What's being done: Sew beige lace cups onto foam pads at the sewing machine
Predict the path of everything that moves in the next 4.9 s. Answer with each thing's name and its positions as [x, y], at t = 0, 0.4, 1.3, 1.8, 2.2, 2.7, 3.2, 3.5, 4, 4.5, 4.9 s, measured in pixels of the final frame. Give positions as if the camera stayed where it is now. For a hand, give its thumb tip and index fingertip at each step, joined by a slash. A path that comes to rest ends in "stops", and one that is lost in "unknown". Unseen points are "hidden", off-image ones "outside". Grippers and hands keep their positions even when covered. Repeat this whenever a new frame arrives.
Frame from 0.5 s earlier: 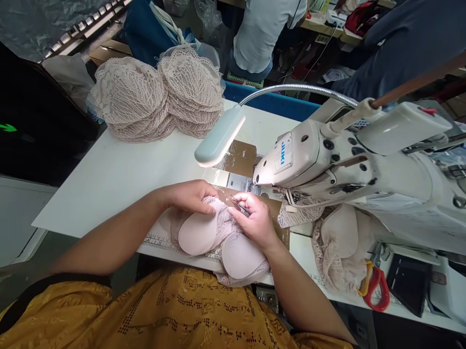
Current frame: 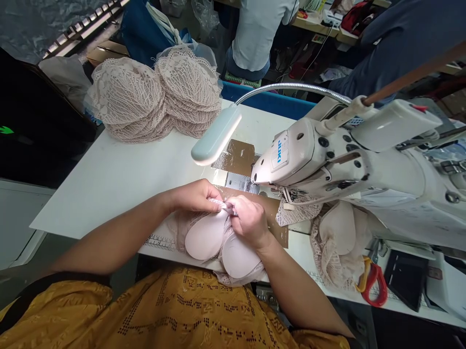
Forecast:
beige lace cup with oval foam pad: [204, 234] [204, 229] [206, 227] [205, 222] [220, 208] [224, 195] [223, 194] [223, 189] [223, 187] [224, 180] [223, 178]
black thread snips: [233, 210] [242, 203] [235, 205] [245, 203] [260, 215] [251, 209] [249, 209] [248, 205] [247, 208] [252, 207] [276, 250]
left hand: [222, 212]/[215, 214] [219, 204]/[220, 206] [222, 203]/[225, 205] [219, 197]/[218, 189] [217, 212]/[226, 206] [242, 200]/[248, 192] [237, 200]/[247, 188] [236, 197]/[247, 184] [237, 195]/[249, 189] [235, 188]/[245, 182] [231, 185]/[239, 176]
right hand: [234, 210]/[223, 207] [238, 201]/[234, 192] [230, 206]/[227, 199] [234, 203]/[237, 197] [249, 210]/[261, 223] [252, 211]/[245, 201] [248, 210]/[245, 197] [250, 209]/[245, 192] [251, 210]/[244, 194] [250, 207]/[246, 194] [262, 247]/[271, 255]

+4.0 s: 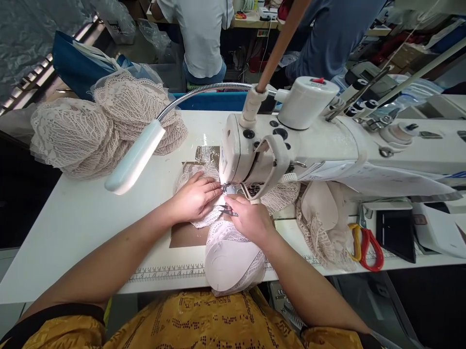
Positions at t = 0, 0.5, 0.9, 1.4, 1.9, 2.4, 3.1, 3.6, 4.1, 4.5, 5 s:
beige lace cup with oval foam pad: [202, 196] [201, 189] [200, 187] [146, 237] [80, 137] [83, 136] [76, 134] stops
beige lace cup with oval foam pad: [234, 258] [234, 258] [235, 258] [184, 243] [124, 110] [136, 111] stops
black thread snips: [229, 210] [232, 209] [262, 247] [185, 212] [133, 115] [176, 199] [314, 228] [302, 276] [315, 243] [306, 247] [313, 235]
bunch of beige lace and foam pieces: [323, 221] [323, 221] [323, 221] [323, 221] [323, 221] [323, 221] [335, 217] [310, 263] [299, 248] [289, 248] [290, 241]
left hand: [213, 202]/[224, 192] [209, 195]/[219, 185] [204, 193]/[212, 181] [124, 223]/[116, 228] [67, 136]/[56, 112] [86, 151]/[69, 121] [192, 250]/[204, 231] [306, 230]/[297, 220] [288, 214]/[286, 220] [283, 208]/[284, 217] [294, 211]/[297, 203]
right hand: [233, 212]/[223, 198] [229, 210]/[224, 197] [248, 248]/[259, 253] [171, 215]/[177, 223] [131, 118]/[120, 108] [184, 199]/[166, 195] [308, 224]/[302, 222] [287, 278]/[287, 276] [302, 239]/[296, 232] [295, 246]/[289, 235] [298, 235]/[293, 218]

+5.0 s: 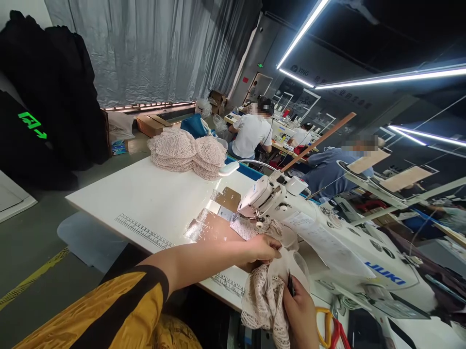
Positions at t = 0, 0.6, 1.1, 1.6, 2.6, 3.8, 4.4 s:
black thread snips: [291, 286] [306, 284] [294, 273] [308, 283] [276, 251] [204, 230] [247, 256]
bunch of beige lace and foam pieces: [271, 286] [271, 286] [269, 287] [296, 272] [280, 277] [297, 289] [297, 289]
folded beige lace and mesh cup: hidden hidden hidden [253, 304] [144, 198] [175, 219] [192, 217]
beige lace cup with mesh lining and pad: hidden hidden hidden [257, 314] [133, 221] [158, 233] [158, 237]
left hand: [280, 257]/[284, 254] [282, 259]/[279, 256] [285, 261]/[284, 257] [283, 291]/[285, 302] [158, 187]/[165, 180] [190, 222]/[195, 214] [182, 209]/[169, 219]
right hand: [279, 278]/[277, 268] [293, 272]/[286, 271] [283, 266]/[280, 261] [300, 275]/[300, 275] [272, 245]/[269, 240] [203, 218]/[200, 231] [242, 249]/[243, 244]

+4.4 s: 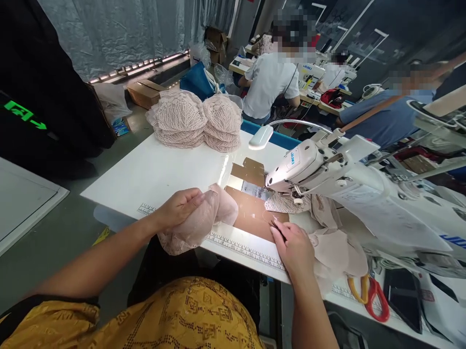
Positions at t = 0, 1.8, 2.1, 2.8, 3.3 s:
black thread snips: [279, 231] [297, 241] stops
folded beige lace and mesh cup: [221, 206] [186, 173] stops
beige lace cup with mesh lining and pad: [186, 229] outside outside [238, 303] [241, 309]
left hand: [205, 195]/[192, 207] [250, 242]/[254, 222] [213, 263]/[227, 235] [207, 277]/[204, 277] [251, 280]/[256, 238]
right hand: [275, 226]/[274, 219] outside/[444, 336] [348, 321]/[330, 296] [278, 326]/[288, 329] [268, 327]/[246, 307]

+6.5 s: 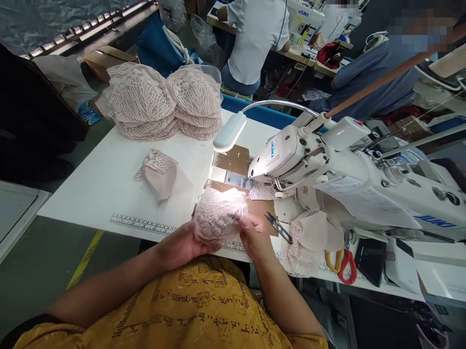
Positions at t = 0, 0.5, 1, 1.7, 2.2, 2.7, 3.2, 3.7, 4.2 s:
beige lace cup with mesh lining and pad: [219, 216] [222, 223] [211, 240] [211, 243] [211, 243] [213, 241] [209, 190] [218, 192] [216, 200]
left hand: [200, 218]/[218, 209] [186, 250]/[186, 258] [211, 239]/[220, 226] [215, 222]/[217, 227] [220, 228]/[215, 233] [231, 222]/[223, 225] [231, 184]/[227, 191] [248, 221]/[233, 224] [240, 197]/[242, 196]
right hand: [238, 218]/[232, 226] [237, 223]/[235, 219] [221, 228]/[224, 236] [221, 224]/[224, 231] [222, 222]/[225, 228] [231, 219]/[231, 224] [257, 204]/[250, 203] [248, 204]/[239, 201] [250, 200]/[239, 197]

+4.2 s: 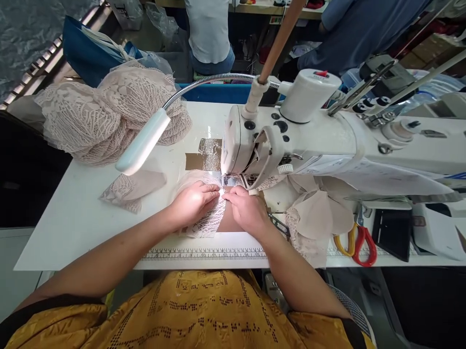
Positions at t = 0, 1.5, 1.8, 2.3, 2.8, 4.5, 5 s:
black thread snips: [280, 227] [280, 227] [280, 227] [244, 184] [247, 195] [278, 243] [278, 243]
folded beige lace and mesh cup: [132, 189] [132, 189] [132, 189] [132, 189] [68, 182] [277, 280] [193, 263]
beige lace cup with mesh lining and pad: [202, 205] [202, 190] [201, 187] [193, 190] [190, 197] [177, 197] [92, 219]
left hand: [218, 200]/[222, 196] [218, 191]/[226, 184] [215, 188]/[224, 179] [197, 198]/[203, 184] [88, 192]/[82, 181] [180, 210]/[183, 196] [181, 290]/[203, 255]
right hand: [232, 199]/[221, 198] [232, 196]/[223, 187] [232, 197]/[223, 188] [242, 186]/[242, 178] [239, 192]/[237, 188] [318, 309]/[290, 266] [194, 290]/[195, 297]

